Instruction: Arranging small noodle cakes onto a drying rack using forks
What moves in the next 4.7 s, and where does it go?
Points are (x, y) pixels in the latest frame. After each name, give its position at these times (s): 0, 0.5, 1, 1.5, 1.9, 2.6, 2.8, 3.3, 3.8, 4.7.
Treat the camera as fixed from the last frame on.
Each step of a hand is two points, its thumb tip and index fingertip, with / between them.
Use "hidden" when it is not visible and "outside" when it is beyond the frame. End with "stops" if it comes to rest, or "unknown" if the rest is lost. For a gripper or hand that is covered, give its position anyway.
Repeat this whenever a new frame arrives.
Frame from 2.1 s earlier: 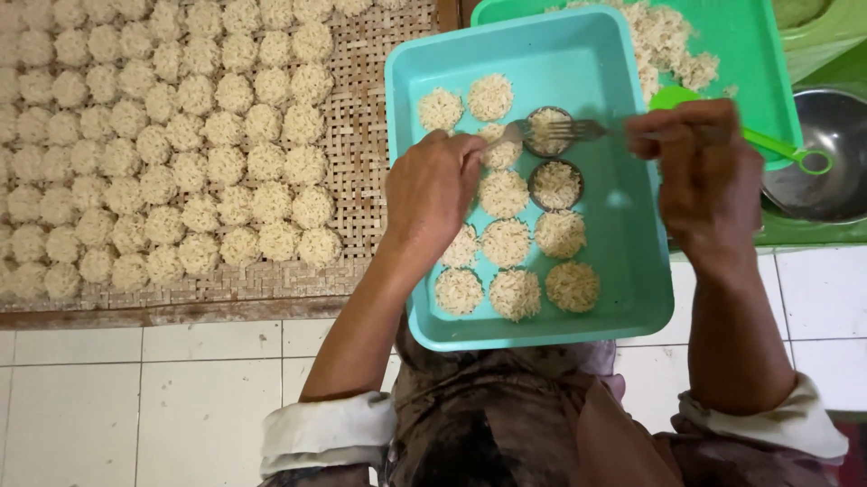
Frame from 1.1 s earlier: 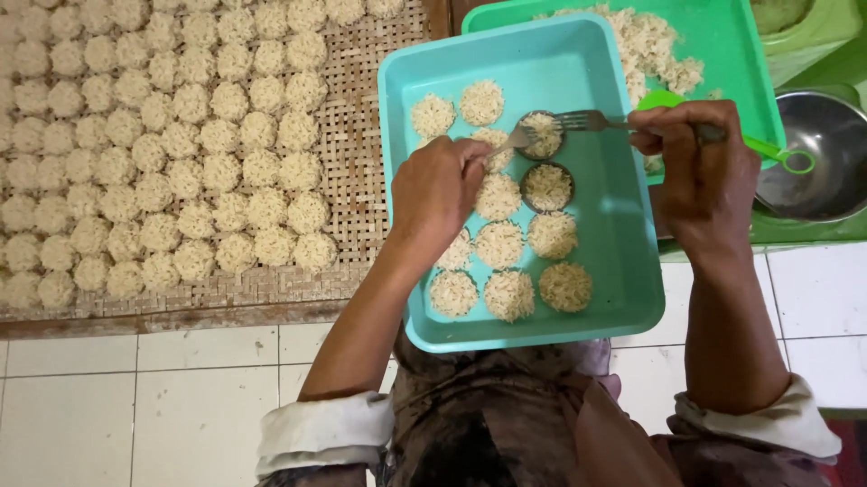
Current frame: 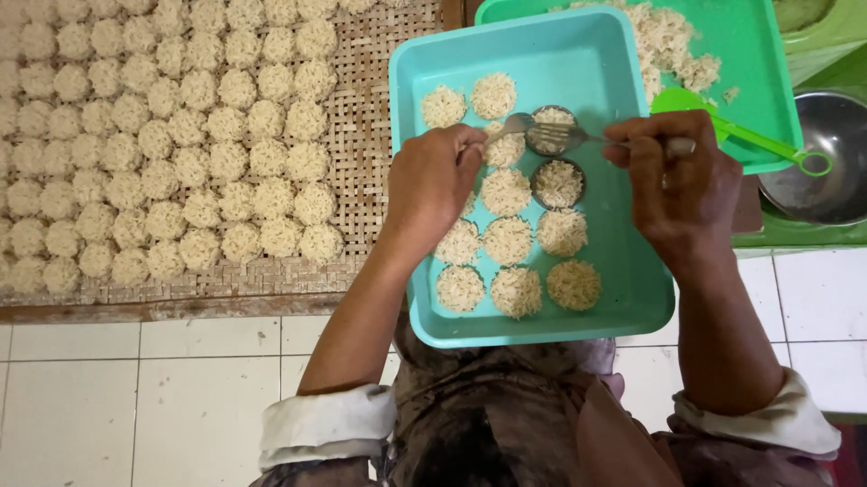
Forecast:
metal fork: (614, 141) (620, 132) (643, 129) (640, 133) (608, 143) (624, 132) (605, 146) (621, 135) (637, 128) (658, 120)
right hand: (637, 134)/(645, 129) (645, 115)/(653, 114) (666, 126)/(665, 124) (674, 131)/(678, 130) (632, 138)/(638, 136) (650, 120)/(675, 119) (622, 138)/(638, 132) (658, 119)/(672, 122) (664, 118)/(671, 114) (723, 86)/(728, 84)

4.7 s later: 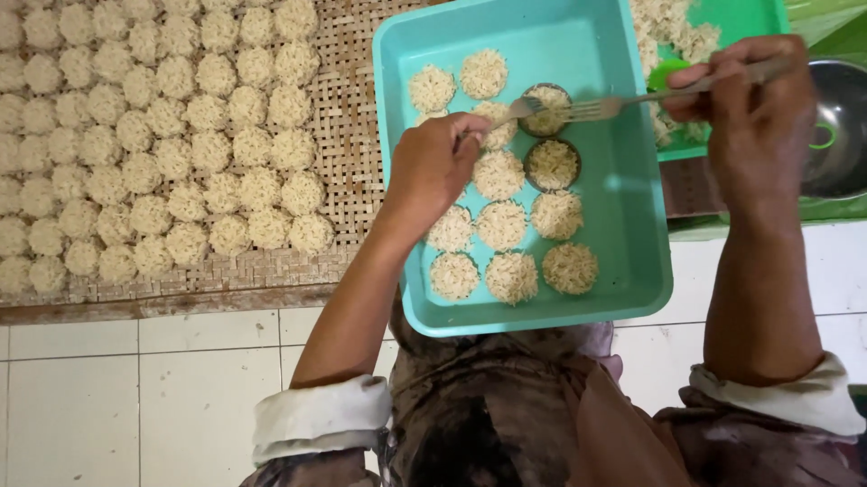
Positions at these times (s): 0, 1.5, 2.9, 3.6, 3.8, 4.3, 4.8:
metal fork: (488, 129) (478, 155) (471, 159) (496, 183) (496, 193) (510, 198) (495, 176)
metal fork: (660, 95) (654, 136) (430, 171) (459, 189) (461, 197) (473, 198) (453, 179)
left hand: (472, 141)/(488, 129) (465, 173)/(480, 156) (445, 182)/(459, 172) (471, 203)/(485, 191) (472, 211)/(487, 195) (485, 216)/(504, 203) (469, 194)/(492, 186)
right hand: (728, 56)/(733, 54) (698, 140)/(698, 127) (827, 105)/(853, 112) (862, 133)/outside outside (854, 151)/(858, 147) (764, 341)/(732, 294)

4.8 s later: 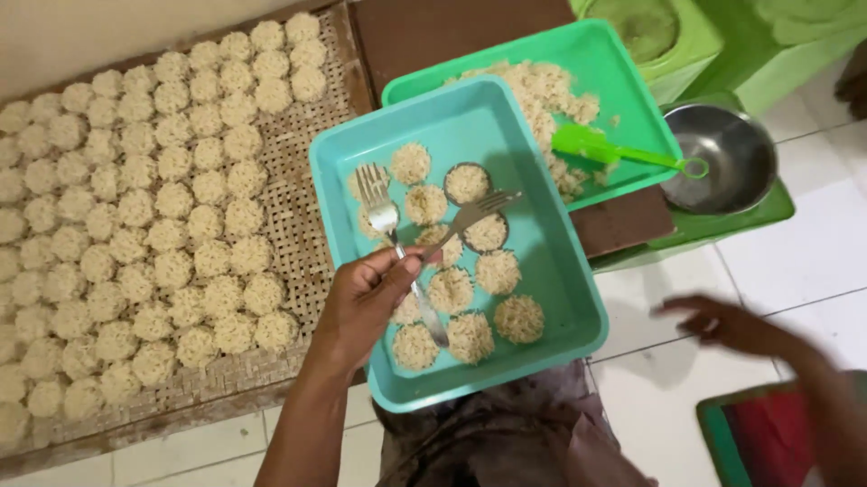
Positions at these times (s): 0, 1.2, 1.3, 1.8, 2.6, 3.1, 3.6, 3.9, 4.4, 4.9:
metal fork: (436, 246) (413, 235) (411, 237) (421, 237) (422, 236) (423, 234) (411, 229) stops
metal fork: (401, 254) (381, 244) (380, 245) (390, 243) (391, 244) (392, 243) (379, 241) stops
left hand: (417, 265)/(436, 254) (395, 251)/(414, 247) (396, 251)/(413, 249) (406, 251)/(426, 248) (406, 252)/(426, 244) (406, 250)/(425, 246) (393, 249)/(413, 240) (383, 248)/(400, 235) (384, 252)/(400, 237) (391, 247)/(411, 237)
right hand: (704, 344)/(666, 307) (533, 83)/(538, 87) (535, 80)/(536, 95) (576, 99)/(581, 91) (593, 121)/(574, 88) (608, 94)/(604, 82) (608, 72)/(598, 80) (495, 148)/(479, 128) (474, 150)/(472, 153) (591, 58)/(589, 47)

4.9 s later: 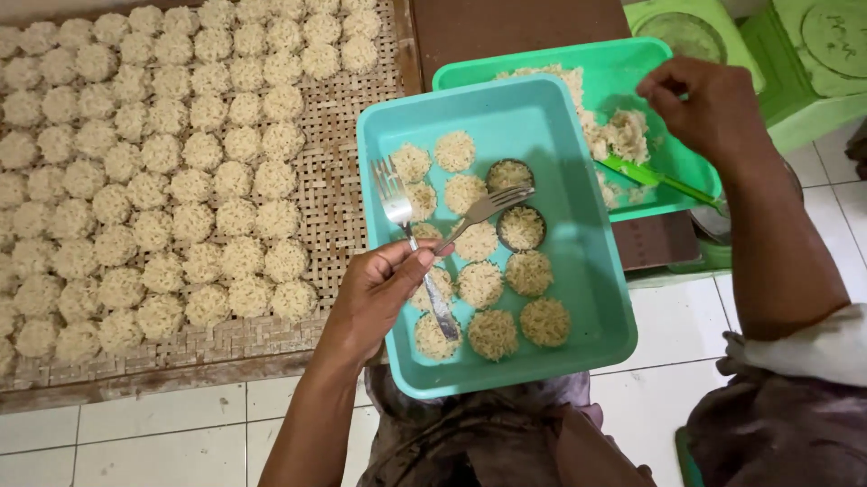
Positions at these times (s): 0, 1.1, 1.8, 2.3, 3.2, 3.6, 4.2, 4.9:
metal fork: (447, 241) (454, 240) (446, 238) (445, 241) (452, 243) (446, 244) (430, 253) (509, 152)
metal fork: (415, 248) (420, 247) (411, 245) (413, 248) (418, 248) (411, 250) (397, 260) (471, 170)
left hand: (430, 258)/(448, 249) (436, 257)/(453, 249) (423, 259)/(439, 248) (428, 257)/(447, 251) (433, 260)/(451, 255) (425, 262)/(447, 257) (415, 269)/(431, 269) (495, 183)/(498, 168)
right hand: (650, 95)/(650, 84) (655, 133)/(655, 120) (537, 216)/(534, 214) (631, 128)/(620, 112) (673, 137)/(684, 126) (569, 184)/(558, 176) (532, 209)/(532, 203) (517, 233)/(506, 223)

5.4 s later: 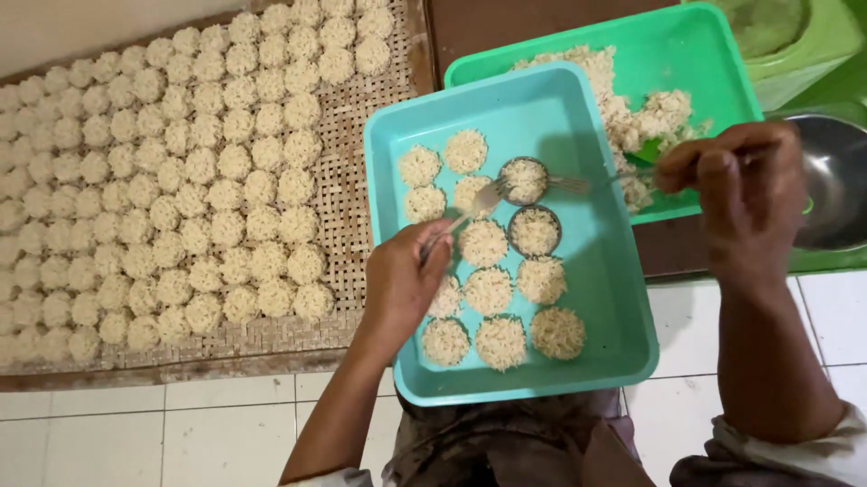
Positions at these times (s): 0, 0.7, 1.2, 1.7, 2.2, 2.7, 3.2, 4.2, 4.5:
metal fork: (454, 225) (460, 212) (474, 207) (448, 206) (451, 211) (458, 212) (459, 210) (453, 220) (451, 221)
metal fork: (637, 173) (609, 170) (606, 183) (618, 161) (588, 168) (595, 172) (591, 169) (601, 180) (594, 187)
left hand: (448, 237)/(453, 218) (450, 223)/(452, 208) (462, 222)/(471, 205) (442, 217)/(445, 201) (445, 226)/(446, 210) (453, 224)/(458, 211) (456, 220)/(462, 207) (448, 228)/(451, 219) (444, 232)/(446, 218)
right hand: (718, 149)/(723, 143) (636, 165)/(644, 156) (632, 192)/(625, 174) (650, 156)/(664, 146) (618, 167)/(619, 160) (622, 175)/(623, 167) (614, 171)/(616, 164) (641, 179)/(643, 173) (628, 183)/(632, 178)

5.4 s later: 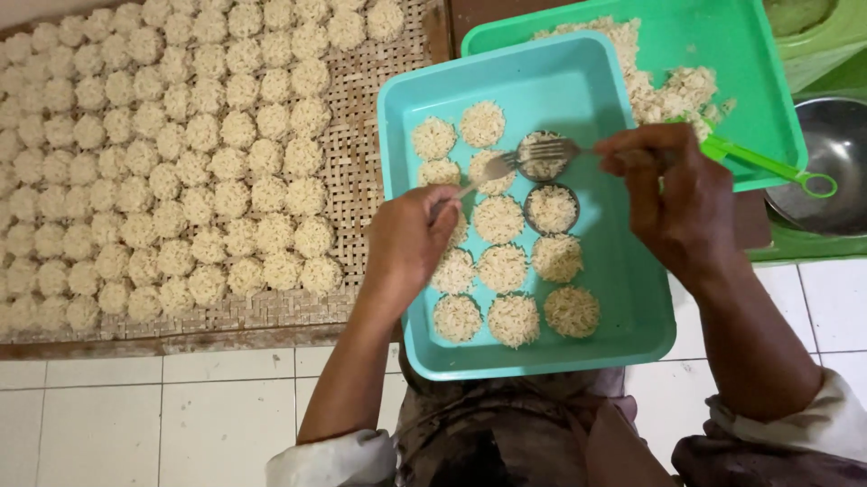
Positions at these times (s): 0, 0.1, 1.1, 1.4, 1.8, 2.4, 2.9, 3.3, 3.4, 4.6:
metal fork: (463, 192) (465, 197) (468, 183) (472, 187) (473, 190) (448, 188) (448, 188) (476, 192) (476, 192) (475, 225)
metal fork: (607, 152) (605, 152) (613, 124) (604, 120) (594, 143) (585, 129) (584, 145) (616, 140) (623, 140) (643, 179)
left hand: (454, 204)/(459, 198) (457, 203)/(466, 196) (465, 191)/(469, 185) (466, 193)/(475, 204) (467, 195)/(476, 194) (443, 200)/(447, 190) (443, 200)/(447, 185) (470, 200)/(479, 192) (470, 193)/(476, 217) (468, 234)/(473, 224)
right hand: (630, 148)/(633, 142) (626, 146)/(635, 138) (634, 118)/(644, 109) (626, 115)/(621, 114) (607, 131)/(607, 126) (591, 105)/(599, 101) (587, 135)/(588, 132) (646, 122)/(635, 133) (659, 126)/(651, 125) (709, 166)/(717, 158)

